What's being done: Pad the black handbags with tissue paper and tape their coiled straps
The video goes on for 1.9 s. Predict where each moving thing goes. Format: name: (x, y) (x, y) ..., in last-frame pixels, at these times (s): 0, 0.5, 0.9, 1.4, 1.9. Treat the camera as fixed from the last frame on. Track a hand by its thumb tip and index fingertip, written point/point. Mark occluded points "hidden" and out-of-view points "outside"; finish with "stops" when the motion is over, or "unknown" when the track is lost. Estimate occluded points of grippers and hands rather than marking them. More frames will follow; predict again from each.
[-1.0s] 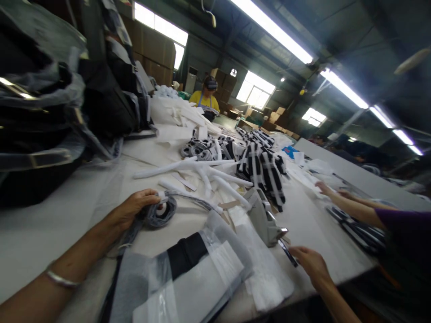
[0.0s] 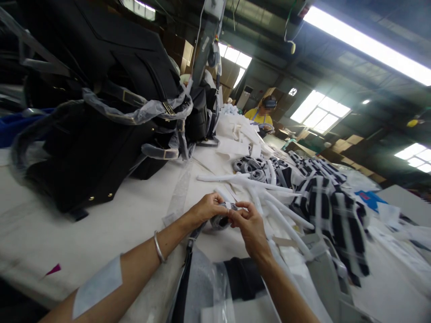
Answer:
right hand: (229, 209)/(237, 206) (229, 211)/(236, 209) (228, 212)/(235, 209) (227, 213)/(225, 204) (224, 205)/(221, 203)

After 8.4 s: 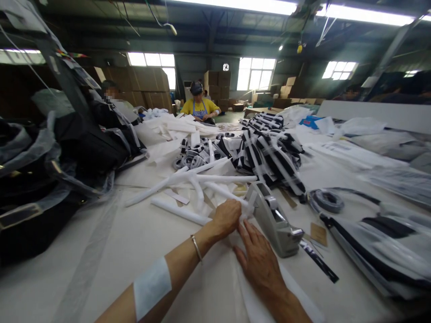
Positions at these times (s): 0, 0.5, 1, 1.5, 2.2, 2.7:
stack of white tissue wrappers: (259, 283) (262, 283) (257, 279) (255, 281) (250, 277) (248, 256)
narrow white tissue strip: hidden hidden hidden (224, 218) (210, 210) (144, 253)
left hand: (240, 212)/(240, 213) (236, 216)/(230, 217) (230, 217)/(226, 218) (216, 214)/(216, 218) (201, 206)/(195, 211) (145, 208)/(151, 204)
right hand: (238, 244)/(239, 224) (238, 245)/(237, 226) (241, 237)/(245, 218) (239, 225)/(241, 227) (244, 224)/(244, 220) (241, 222)/(247, 211)

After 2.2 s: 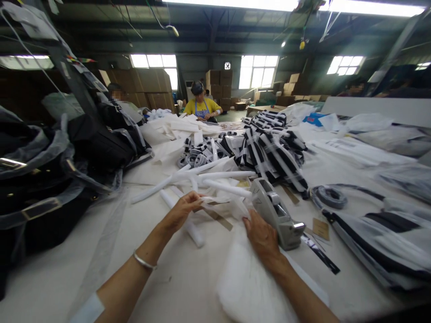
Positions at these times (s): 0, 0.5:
stack of white tissue wrappers: (253, 269) (250, 250)
narrow white tissue strip: (214, 205) (155, 243)
left hand: (206, 201)/(200, 206) (154, 202)/(159, 198)
right hand: (247, 219)/(247, 216) (244, 217)/(250, 207)

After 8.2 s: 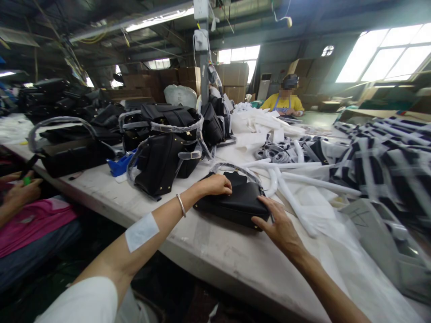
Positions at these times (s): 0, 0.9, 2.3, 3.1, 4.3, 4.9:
black handbag with gold clasp: (234, 202) (229, 217) (222, 211) (224, 212) (230, 217) (241, 226)
left hand: (229, 194)/(231, 194) (222, 207)/(227, 203) (162, 218)/(165, 217) (219, 228)/(222, 209) (225, 233)/(229, 221) (226, 242)/(233, 222)
right hand: (256, 215)/(259, 198) (257, 243)/(256, 223) (232, 211)/(234, 212) (250, 236)/(239, 223) (234, 207)/(228, 205) (272, 249)/(267, 254)

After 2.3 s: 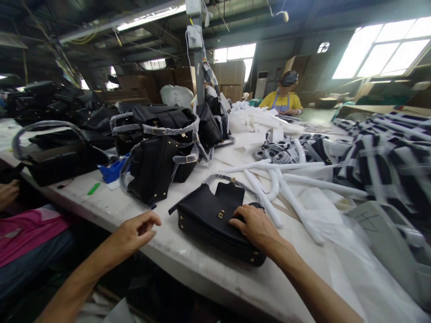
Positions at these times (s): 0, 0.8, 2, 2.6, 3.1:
black handbag with gold clasp: (221, 220) (223, 221) (230, 229) (243, 237) (247, 236)
left hand: (155, 232)/(159, 229) (219, 240)/(222, 218) (224, 247)/(229, 233) (226, 256)/(233, 234) (220, 246)/(236, 235)
right hand: (232, 220)/(234, 221) (253, 249)/(240, 234) (234, 217)/(228, 215) (278, 264)/(272, 271) (274, 266)/(253, 244)

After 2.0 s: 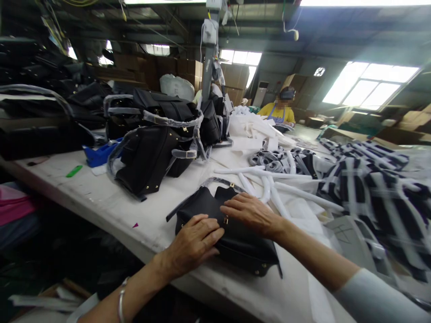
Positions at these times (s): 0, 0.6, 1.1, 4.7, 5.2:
black handbag with gold clasp: (226, 229) (236, 238) (238, 237) hidden (213, 227)
white tissue paper sheet: hidden hidden hidden (316, 159) (262, 229)
left hand: (218, 246)/(224, 233) (217, 255)/(227, 234) (211, 245)/(228, 235) unknown
right hand: (231, 217)/(224, 215) (267, 266)/(261, 272) (261, 268)/(242, 245) (357, 141)/(349, 145) (283, 231)/(272, 234)

